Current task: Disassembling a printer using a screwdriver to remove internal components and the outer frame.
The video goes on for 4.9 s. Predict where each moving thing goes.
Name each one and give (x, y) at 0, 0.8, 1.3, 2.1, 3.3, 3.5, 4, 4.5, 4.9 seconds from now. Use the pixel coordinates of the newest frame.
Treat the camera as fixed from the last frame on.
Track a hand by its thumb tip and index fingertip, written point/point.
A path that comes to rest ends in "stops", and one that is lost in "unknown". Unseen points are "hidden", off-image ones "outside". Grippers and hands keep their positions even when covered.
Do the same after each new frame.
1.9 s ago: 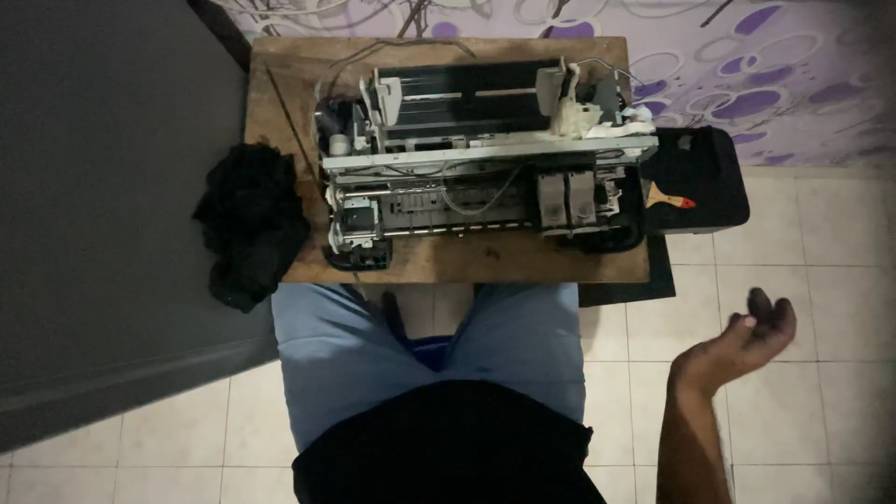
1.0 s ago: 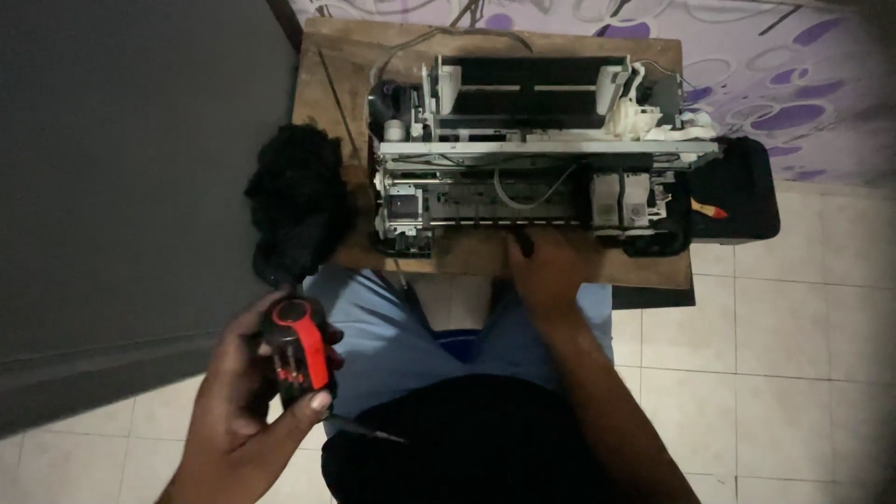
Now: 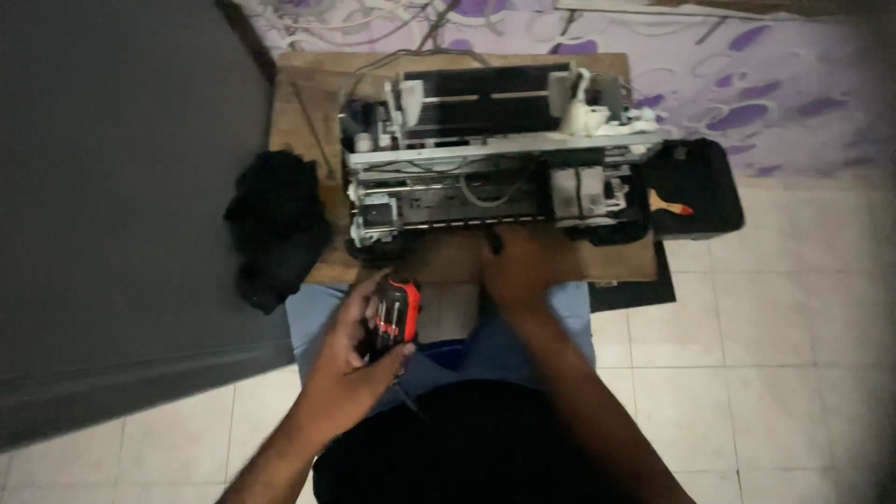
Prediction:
opened inkjet printer chassis: (498, 160) (502, 145) (499, 153) (513, 148) (513, 148) (513, 148) (508, 143) (504, 151) (501, 150)
red and black electric screwdriver: (393, 319) (360, 312) (387, 292) (452, 285) (581, 273) (590, 267) (739, 229) (694, 195) (691, 204)
left hand: (412, 347)/(390, 272) (381, 338)/(362, 265) (413, 288)/(403, 270) (440, 270)/(460, 262) (302, 111)/(290, 115) (287, 118)/(287, 116) (348, 193)/(343, 155) (364, 186)/(353, 183) (350, 187)/(349, 188)
right hand: (484, 241)/(493, 238) (489, 231)/(498, 224) (475, 250)/(486, 246) (477, 334)/(490, 290) (599, 263)/(573, 249) (603, 281)/(589, 280) (709, 239)/(701, 226) (661, 192)/(670, 187) (654, 192)/(675, 181)

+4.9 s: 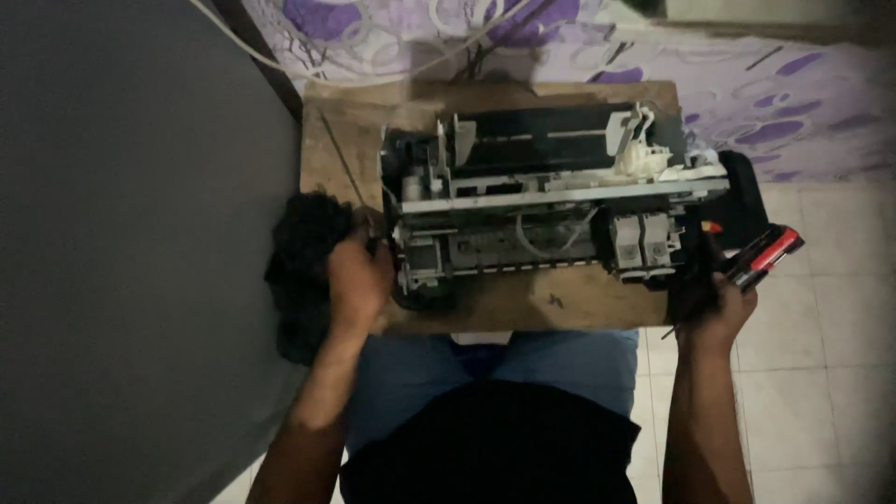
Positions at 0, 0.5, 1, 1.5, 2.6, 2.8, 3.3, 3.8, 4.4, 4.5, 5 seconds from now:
red and black electric screwdriver: (749, 266) (758, 258) (755, 256) (760, 253) (762, 246) (760, 249) (802, 297) (604, 324) (557, 320) (554, 315) (527, 309)
left hand: (387, 239)/(384, 237) (385, 236)/(381, 232) (433, 257)/(410, 213) (524, 278)/(515, 229) (647, 275)/(659, 250) (646, 280)/(655, 255) (651, 358)/(655, 318) (633, 365)/(631, 312) (595, 359)/(584, 329) (590, 357)/(576, 324) (562, 346)/(546, 309)
right hand: (710, 252)/(730, 238) (717, 259)/(731, 245) (723, 269)/(731, 264) (724, 271)/(729, 243) (730, 253)/(735, 255) (727, 254)/(733, 255) (743, 299)/(751, 291) (641, 339)/(609, 315) (692, 205)/(702, 192) (692, 202)/(703, 191) (712, 204)/(711, 201)

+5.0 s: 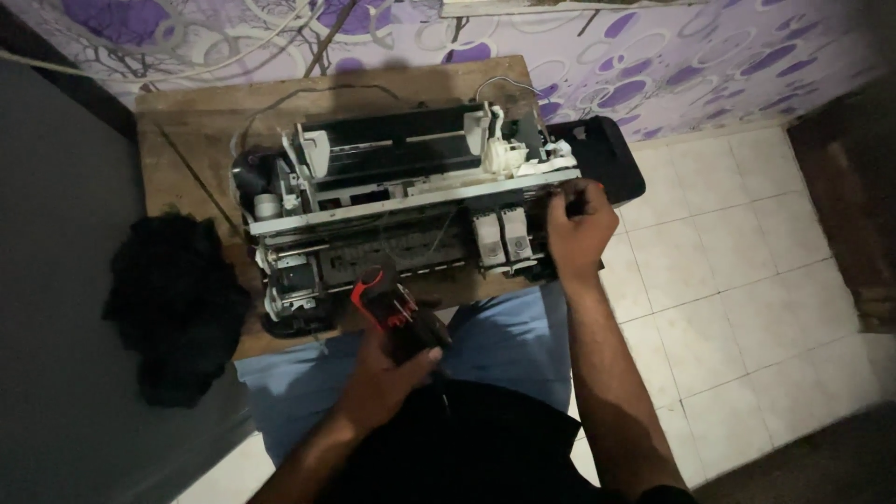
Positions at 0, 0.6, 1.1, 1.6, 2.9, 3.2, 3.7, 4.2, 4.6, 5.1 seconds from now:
opened inkjet printer chassis: (412, 214) (410, 215) (411, 213) (411, 213) (417, 210) (417, 210) (417, 210) (426, 207) (426, 205) (460, 209)
red and black electric screwdriver: (400, 319) (394, 317) (391, 321) (366, 314) (531, 335) (584, 309) (656, 266) (627, 268) (628, 258) (647, 219)
left hand: (435, 352)/(423, 316) (429, 351)/(428, 327) (426, 353)/(421, 327) (402, 343)/(387, 311) (498, 387)/(505, 346) (492, 393)/(487, 386) (313, 322)/(312, 291) (277, 311)/(260, 317) (293, 317)/(284, 311) (340, 354)/(348, 355)
right hand: (565, 195)/(563, 192) (564, 200)/(564, 195) (564, 189)/(580, 187) (555, 190)/(569, 196) (546, 350)/(517, 318) (594, 321)/(574, 290) (631, 274)/(637, 265) (608, 270)/(611, 270) (610, 259)/(612, 258) (629, 221)/(639, 223)

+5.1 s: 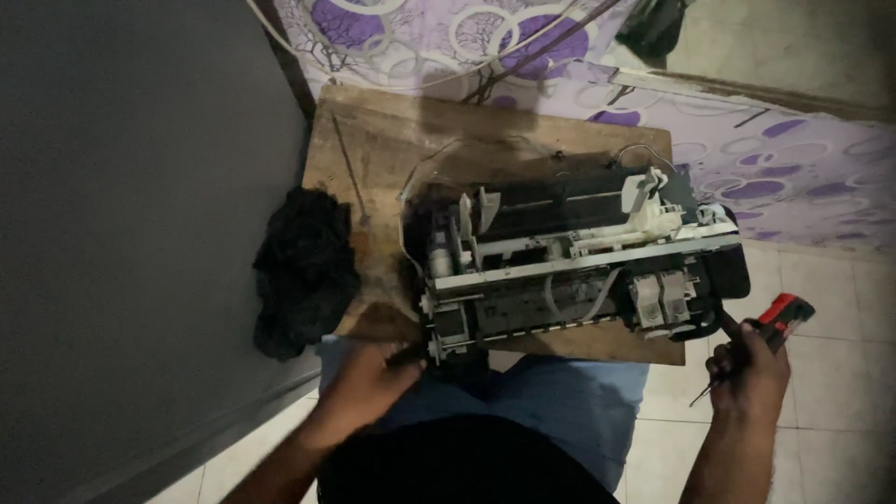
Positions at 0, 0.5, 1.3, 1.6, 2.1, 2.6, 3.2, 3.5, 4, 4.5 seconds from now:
opened inkjet printer chassis: (574, 266) (568, 266) (591, 291) (601, 308) (605, 300) (601, 304) (607, 298) (596, 288) (584, 238) (579, 232)
red and black electric screwdriver: (763, 333) (739, 362) (758, 260) (733, 225) (726, 478) (682, 488) (749, 472) (771, 430) (792, 309) (777, 360)
left hand: (420, 364)/(426, 367) (407, 226)/(409, 206) (438, 345)/(439, 325) (472, 400)/(481, 393) (453, 291)/(445, 296) (545, 208)/(533, 199) (530, 226)/(512, 203) (526, 234)/(508, 238) (502, 244)/(483, 253) (498, 286)/(488, 265)
right hand: (742, 329)/(752, 334) (721, 353)/(719, 351) (740, 264)/(746, 262) (715, 233)/(721, 221) (693, 477)/(692, 459) (656, 482)/(662, 472) (710, 458)/(723, 465) (735, 420)/(750, 423) (750, 305)/(765, 311) (733, 352)/(750, 349)

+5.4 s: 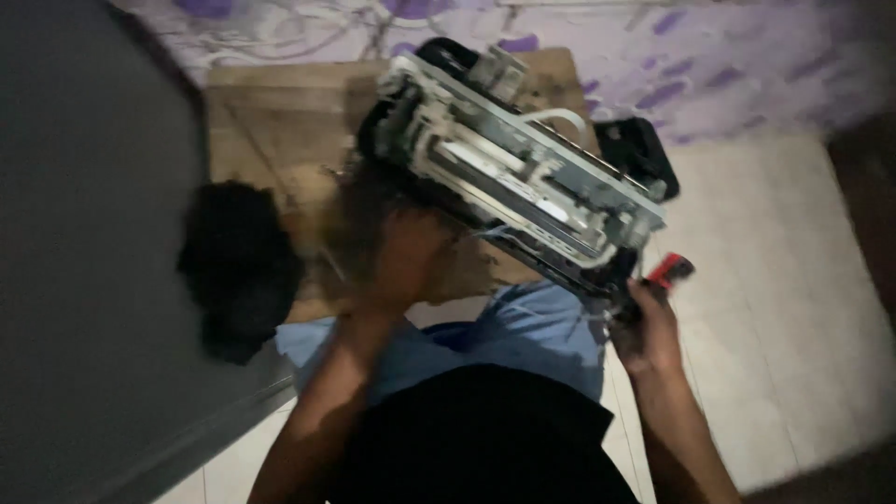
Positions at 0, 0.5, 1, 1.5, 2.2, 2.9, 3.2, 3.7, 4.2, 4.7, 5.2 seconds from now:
opened inkjet printer chassis: (510, 172) (516, 185) (515, 183) (522, 171) (534, 174) (529, 161) (535, 158) (532, 161) (521, 154) (520, 165) (512, 168)
red and black electric screwdriver: (658, 284) (645, 294) (651, 287) (681, 265) (686, 255) (693, 266) (694, 269) (696, 255) (691, 221) stops
left hand: (450, 247)/(451, 240) (459, 250)/(462, 239) (428, 242)/(433, 230) (389, 208)/(396, 207) (477, 282)/(476, 255) (389, 205)/(383, 181) (373, 147)/(369, 131) (360, 171)/(361, 157) (363, 196)/(355, 177) (377, 234)/(361, 221) (381, 246)/(364, 221)
right hand: (628, 281)/(632, 286) (620, 276)/(617, 285) (619, 286)/(626, 282) (656, 265)/(667, 265) (659, 263)/(665, 261) (671, 257)/(670, 268) (675, 262)/(673, 272) (675, 250)/(679, 257) (671, 217)/(676, 223) (670, 220)/(672, 226) (673, 221)/(681, 225)

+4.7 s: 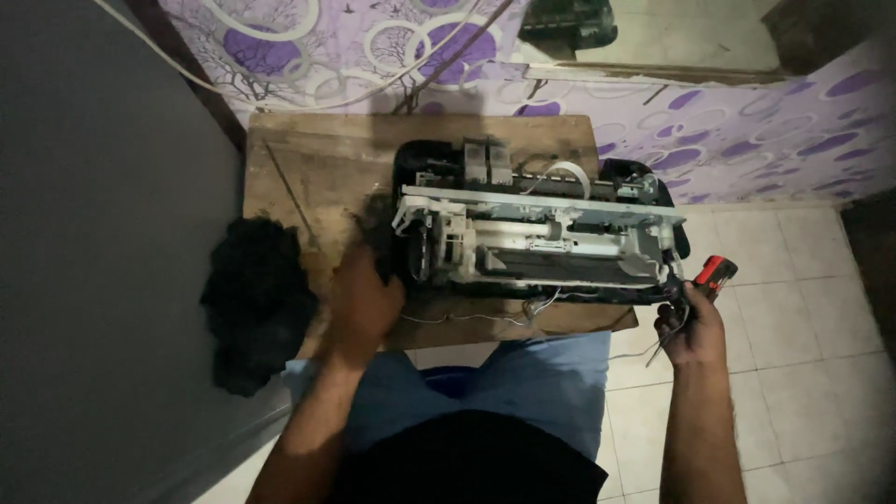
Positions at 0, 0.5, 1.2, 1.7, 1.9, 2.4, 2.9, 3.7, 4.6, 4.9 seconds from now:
opened inkjet printer chassis: (538, 224) (541, 232) (541, 231) (535, 245) (538, 240) (544, 236) stops
red and black electric screwdriver: (704, 288) (704, 287) (710, 286) (709, 278) (712, 276) (710, 275) (710, 276) (703, 349) (540, 190) (503, 195)
left hand: (396, 278)/(382, 263) (398, 289)/(385, 264) (402, 289)/(386, 265) (403, 307)/(390, 296) (402, 305)/(384, 290) (403, 310)/(390, 297) (395, 288)/(377, 265) (403, 233)/(427, 211) (492, 296)/(496, 277) (477, 277)/(473, 272)
right hand: (682, 285)/(684, 291) (685, 286)/(693, 291) (687, 285)/(692, 294) (686, 278)/(694, 277) (688, 279)/(695, 281) (693, 276)/(694, 278) (694, 276)/(694, 278) (671, 347)/(685, 350) (528, 240)/(527, 199) (477, 218)/(488, 163)

